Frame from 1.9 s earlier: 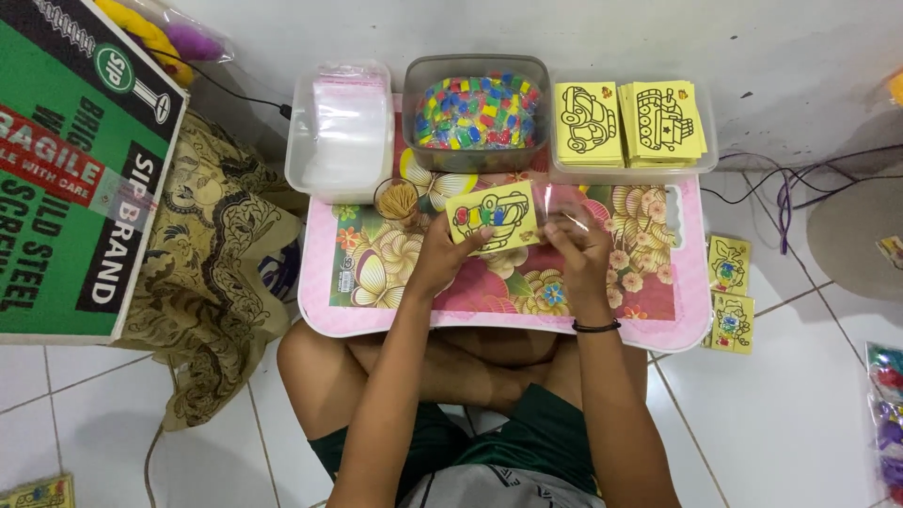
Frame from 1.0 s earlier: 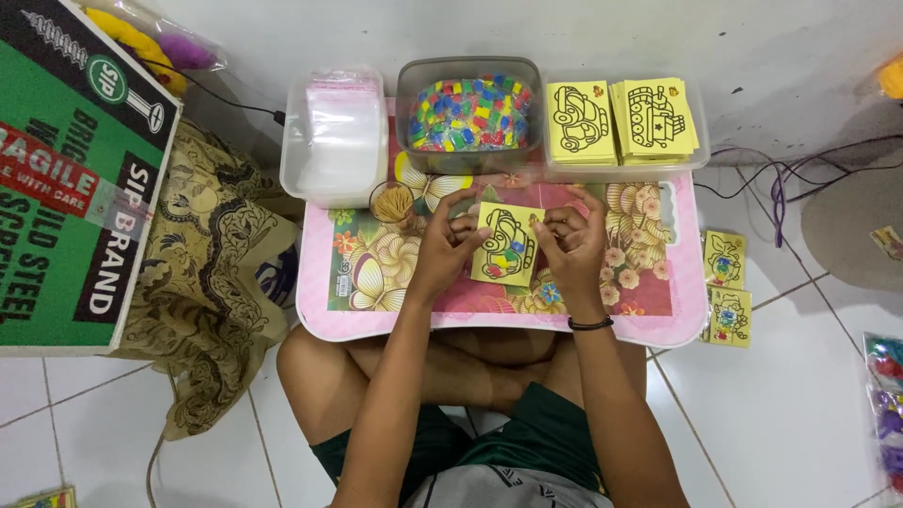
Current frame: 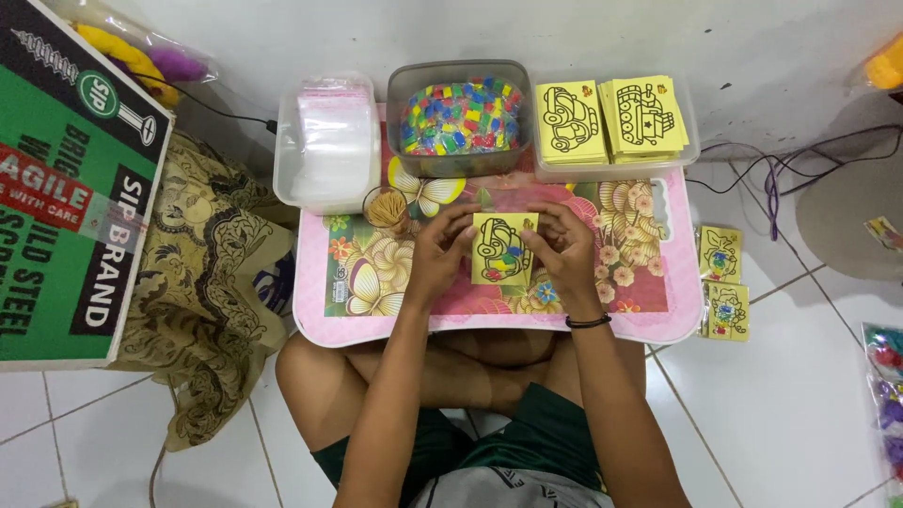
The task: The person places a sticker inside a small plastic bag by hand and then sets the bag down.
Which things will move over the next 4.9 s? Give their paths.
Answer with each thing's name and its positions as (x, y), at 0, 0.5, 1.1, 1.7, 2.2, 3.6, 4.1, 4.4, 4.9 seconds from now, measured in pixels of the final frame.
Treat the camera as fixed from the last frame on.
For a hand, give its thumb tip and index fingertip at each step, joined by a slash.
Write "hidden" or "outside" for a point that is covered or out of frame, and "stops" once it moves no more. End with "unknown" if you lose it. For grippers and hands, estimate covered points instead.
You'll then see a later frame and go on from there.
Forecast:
bagged yellow car sticker with colored pieces: (502, 250) (503, 262) (489, 251) (493, 257) (505, 238) (782, 254) (680, 301) (684, 295) (685, 292)
left hand: (473, 229)/(478, 205) (473, 223)/(481, 220) (454, 215)/(455, 205) (461, 218)/(462, 208) (470, 224)/(467, 204) (466, 217)/(465, 203) stops
right hand: (522, 230)/(528, 205) (519, 232)/(526, 227) (561, 209)/(565, 202) (515, 235)/(526, 201) (529, 222)/(548, 199) (808, 254)/(821, 241) (699, 297)/(697, 289) (673, 294)/(686, 285) (663, 291)/(678, 282)

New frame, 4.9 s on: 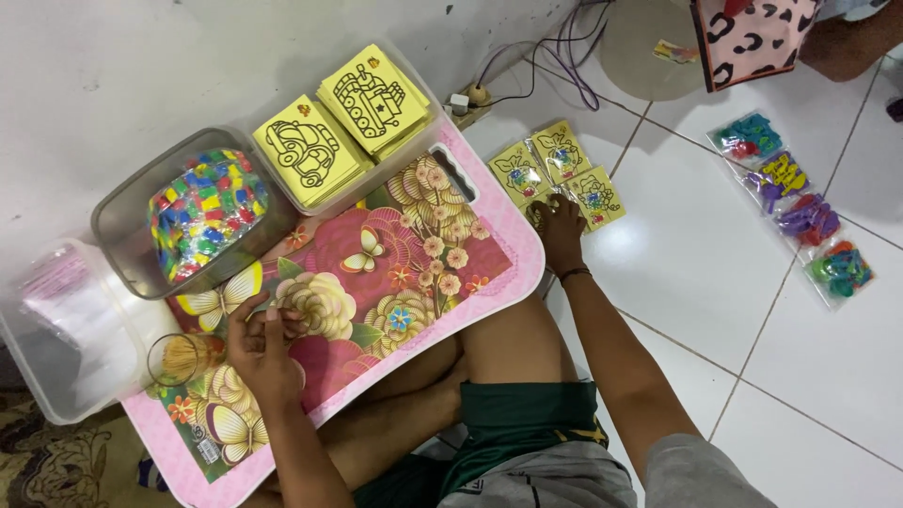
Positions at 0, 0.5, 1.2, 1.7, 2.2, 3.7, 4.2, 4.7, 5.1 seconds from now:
bagged yellow car sticker with colored pieces: (543, 213) hidden hidden hidden hidden hidden hidden (517, 274) (517, 274)
small clear plastic bag: hidden hidden (3, 374) (21, 351) (65, 314) (255, 327) (249, 337) (251, 355) (258, 360)
left hand: (268, 311)/(260, 295) (267, 317)/(258, 300) (249, 328)/(240, 309) (271, 321)/(274, 309) (230, 339)/(237, 313) (256, 332)/(264, 337) (259, 329)/(264, 339) (262, 328)/(265, 335) (267, 328)/(270, 333)
right hand: (525, 223)/(533, 208) (516, 159)/(521, 141) (67, 374)/(55, 361) (94, 375)/(86, 362) (121, 263)/(121, 246) (290, 298)/(292, 298) (285, 282)/(286, 280) (319, 193)/(322, 195) (305, 194)/(327, 162)

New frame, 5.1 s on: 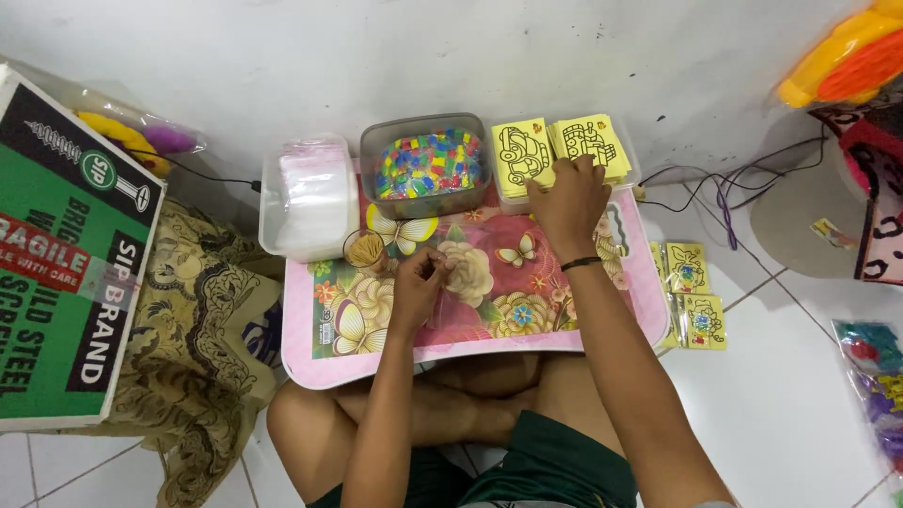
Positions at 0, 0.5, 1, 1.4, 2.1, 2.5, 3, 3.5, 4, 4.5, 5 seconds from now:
yellow car sticker card: (522, 155) (534, 137) (525, 211) (511, 208) (501, 240) (485, 258) (505, 253) (503, 266) (495, 255) (466, 255) (468, 254)
small clear plastic bag: (443, 279) (444, 283) (446, 291) (443, 294) (443, 297) (453, 308) (452, 273) (457, 272) (463, 261) (469, 255) (471, 253)
left hand: (455, 262)/(450, 268) (454, 260)/(450, 268) (459, 265)/(454, 275) (462, 272)/(455, 280) (459, 266)/(464, 281) (460, 272)/(463, 285) (404, 253)/(456, 262) (441, 263)/(451, 249) (443, 255)/(448, 242) (451, 261)/(439, 233) (454, 258)/(440, 231)
right hand: (527, 186)/(554, 172) (557, 164)/(572, 153) (571, 215)/(572, 206) (537, 211)/(538, 216) (522, 230)/(531, 236) (505, 254)/(499, 246) (520, 256)/(513, 224) (529, 276)/(516, 271) (505, 253)/(524, 202) (501, 246)/(507, 233) (497, 252)/(502, 243)

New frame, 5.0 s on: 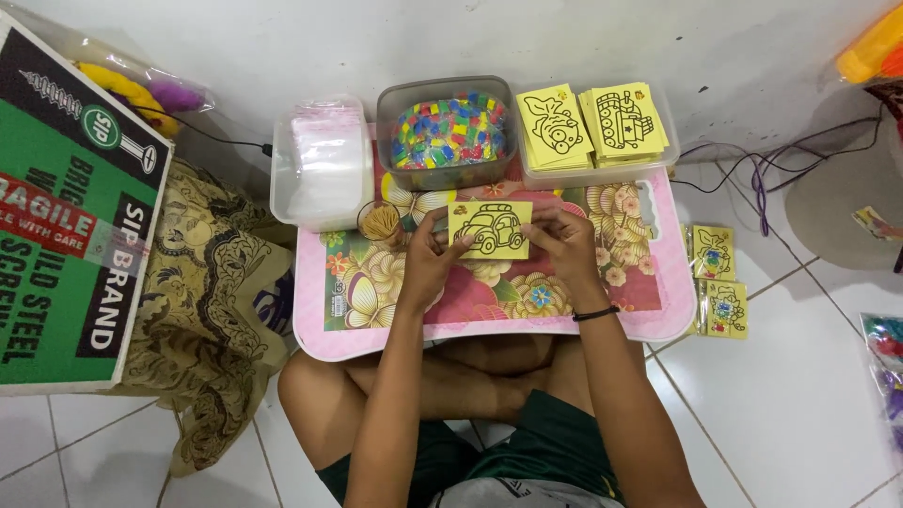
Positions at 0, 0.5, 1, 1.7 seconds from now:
yellow car sticker card: (490, 230) (479, 231) (473, 229) (466, 226)
small clear plastic bag: (495, 230) (490, 231) (487, 229) (475, 226)
left hand: (476, 234)/(463, 204) (474, 240)/(463, 212) (452, 227)/(455, 210) (443, 220)/(447, 195)
right hand: (521, 230)/(527, 220) (516, 230)/(517, 219) (537, 216)/(528, 227) (477, 133)/(470, 122)

